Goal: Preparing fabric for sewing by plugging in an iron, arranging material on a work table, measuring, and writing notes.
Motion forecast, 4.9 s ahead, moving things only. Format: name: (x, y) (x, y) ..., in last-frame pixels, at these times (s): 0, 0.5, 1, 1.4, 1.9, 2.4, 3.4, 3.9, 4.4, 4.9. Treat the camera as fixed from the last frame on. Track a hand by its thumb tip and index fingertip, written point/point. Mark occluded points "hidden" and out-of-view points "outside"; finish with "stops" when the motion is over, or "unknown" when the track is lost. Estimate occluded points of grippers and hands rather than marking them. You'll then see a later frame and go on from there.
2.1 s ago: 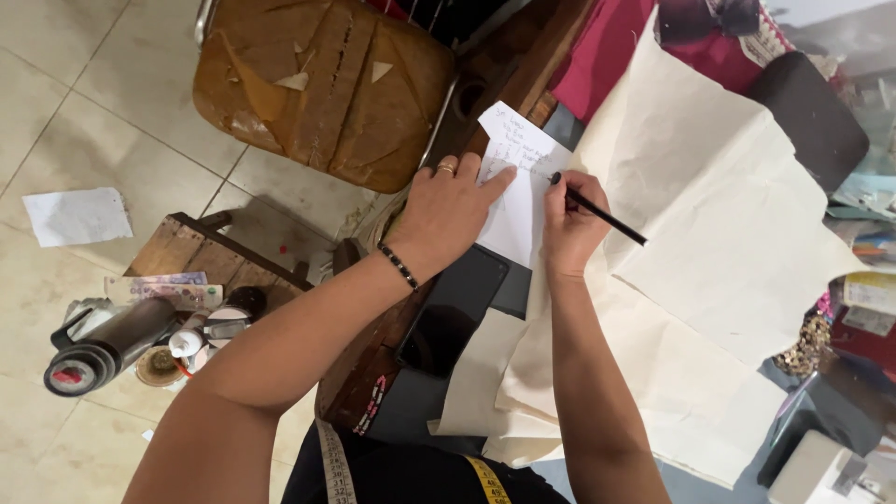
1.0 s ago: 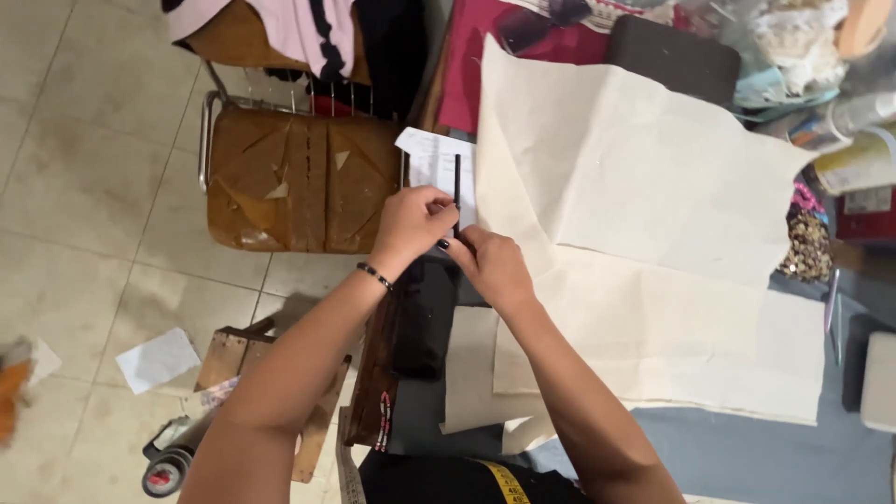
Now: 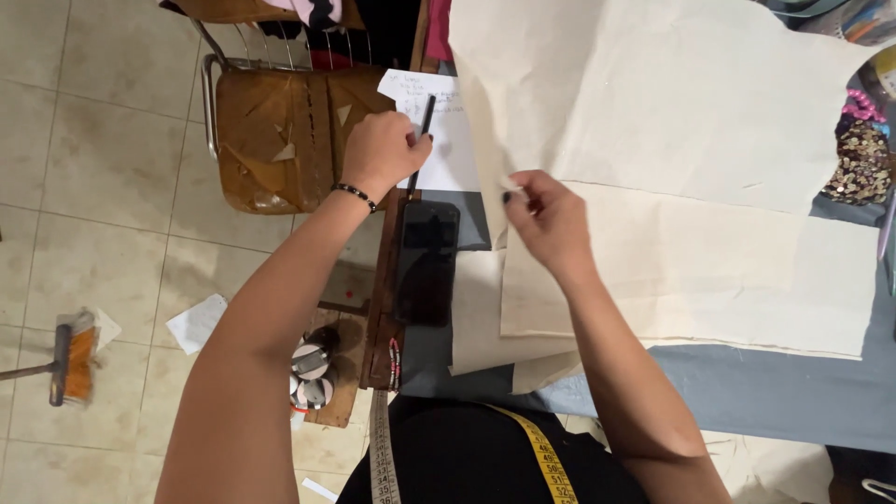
folded cream fabric with lace trim: hidden hidden outside outside outside outside outside outside outside (807, 248)
large cream fabric sheet: (651, 98) (627, 109) (637, 128) stops
left hand: (426, 141)/(410, 158) (436, 178)/(423, 162) (451, 224)/(453, 204) (617, 359)/(632, 332) (740, 383)/(765, 380) (774, 475)/(801, 473) outside outside outside (712, 275)/(673, 166)
right hand: (514, 200)/(510, 185) (455, 291)/(450, 270) (702, 377)/(701, 363) (840, 405)/(850, 375) outside outside outside unknown

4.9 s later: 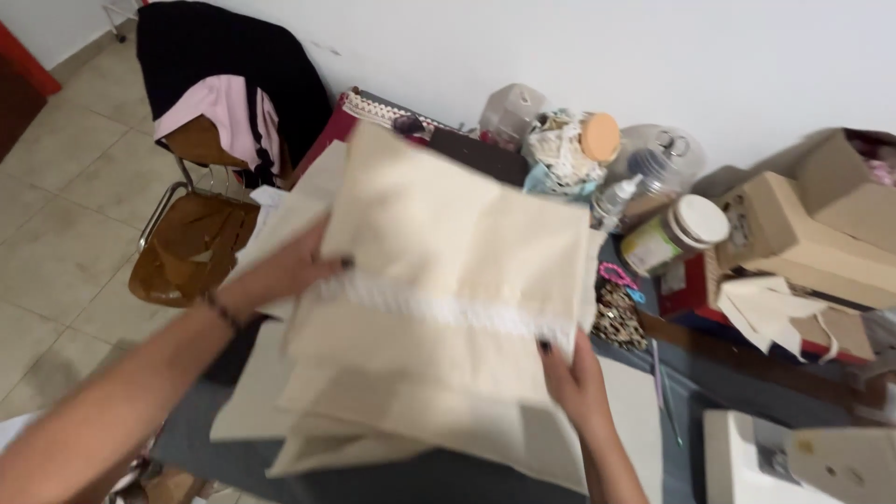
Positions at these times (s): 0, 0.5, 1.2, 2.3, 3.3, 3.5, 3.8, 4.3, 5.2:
folded cream fabric with lace trim: (445, 277) (405, 117) (422, 191) stops
black smartphone: (231, 350) (231, 350) (231, 350) (231, 350) (231, 350) (225, 372) (226, 346) (217, 350) (216, 356)
left hand: (356, 271)/(352, 206) (338, 74)/(343, 58) (359, 189)/(365, 163) (373, 497)/(384, 485) (230, 352)/(182, 295) (235, 383)/(192, 319) (237, 356)/(192, 305) (218, 385)/(170, 328) (213, 403)/(189, 347)
right hand: (550, 345)/(551, 318) (473, 146)/(479, 135) (537, 425)/(523, 427) outside (344, 427)/(341, 420) (319, 438)/(312, 432) (345, 449)/(338, 442) (405, 497)/(404, 480) outside

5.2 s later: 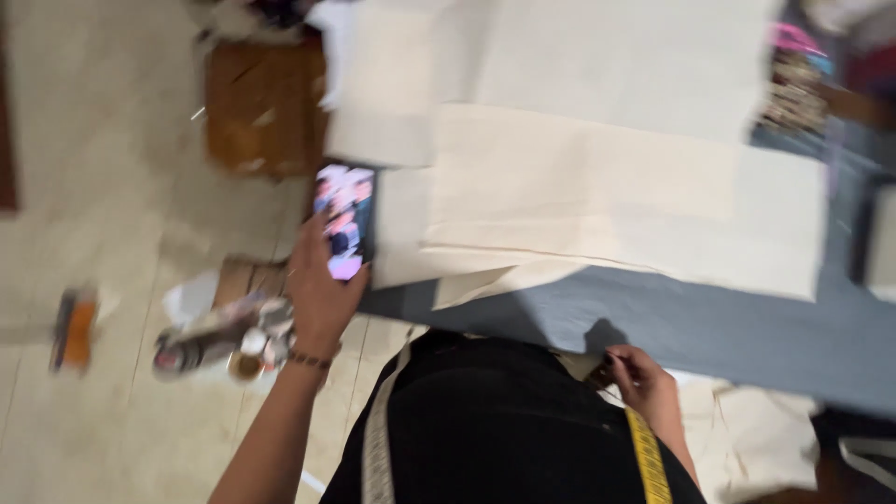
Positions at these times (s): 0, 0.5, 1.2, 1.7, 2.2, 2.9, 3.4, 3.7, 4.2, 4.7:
chair draped with black garment and scraps: (798, 448) (798, 448) outside outside outside hidden hidden hidden hidden hidden
long folded cream fabric strip: (623, 199) (623, 199) (623, 199) (623, 199) (623, 199) (623, 199) (668, 208) (646, 198) (653, 138) (541, 56)
left hand: (364, 266)/(322, 217) (506, 280)/(494, 224) (581, 360)/(615, 326) (588, 360)/(626, 334) (580, 352)/(615, 327) (760, 304)/(754, 273) (497, 186)/(461, 159) (480, 135)/(435, 109) (418, 55)/(387, 64) (415, 19)/outside
right hand: (612, 366)/(607, 357) outside outside outside outside outside (826, 264)/(832, 244) (815, 225)/(825, 229) (888, 184)/(888, 198) (734, 74)/(761, 53)

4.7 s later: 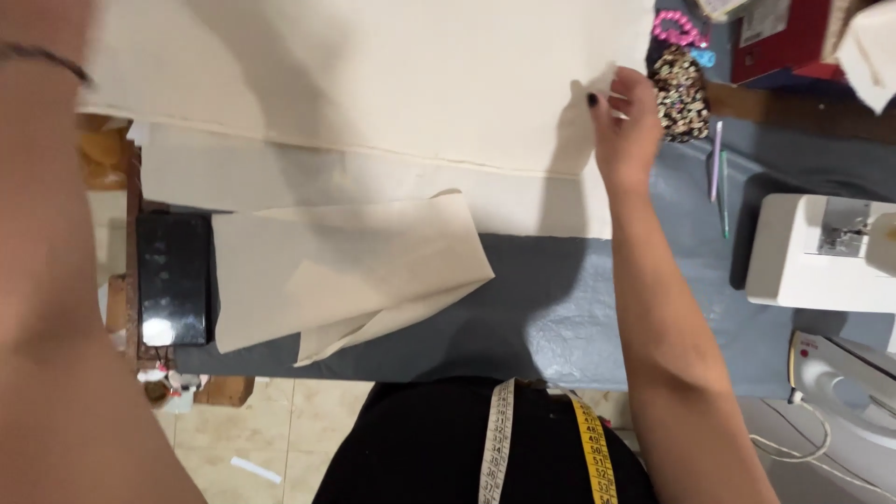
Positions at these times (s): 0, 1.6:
long folded cream fabric strip: (364, 91) outside
smaller folded cream fabric piece: (350, 273) (338, 84)
left hand: (203, 44)/(172, 10) outside
right hand: (594, 98)/(619, 76) (610, 86)/(636, 42)

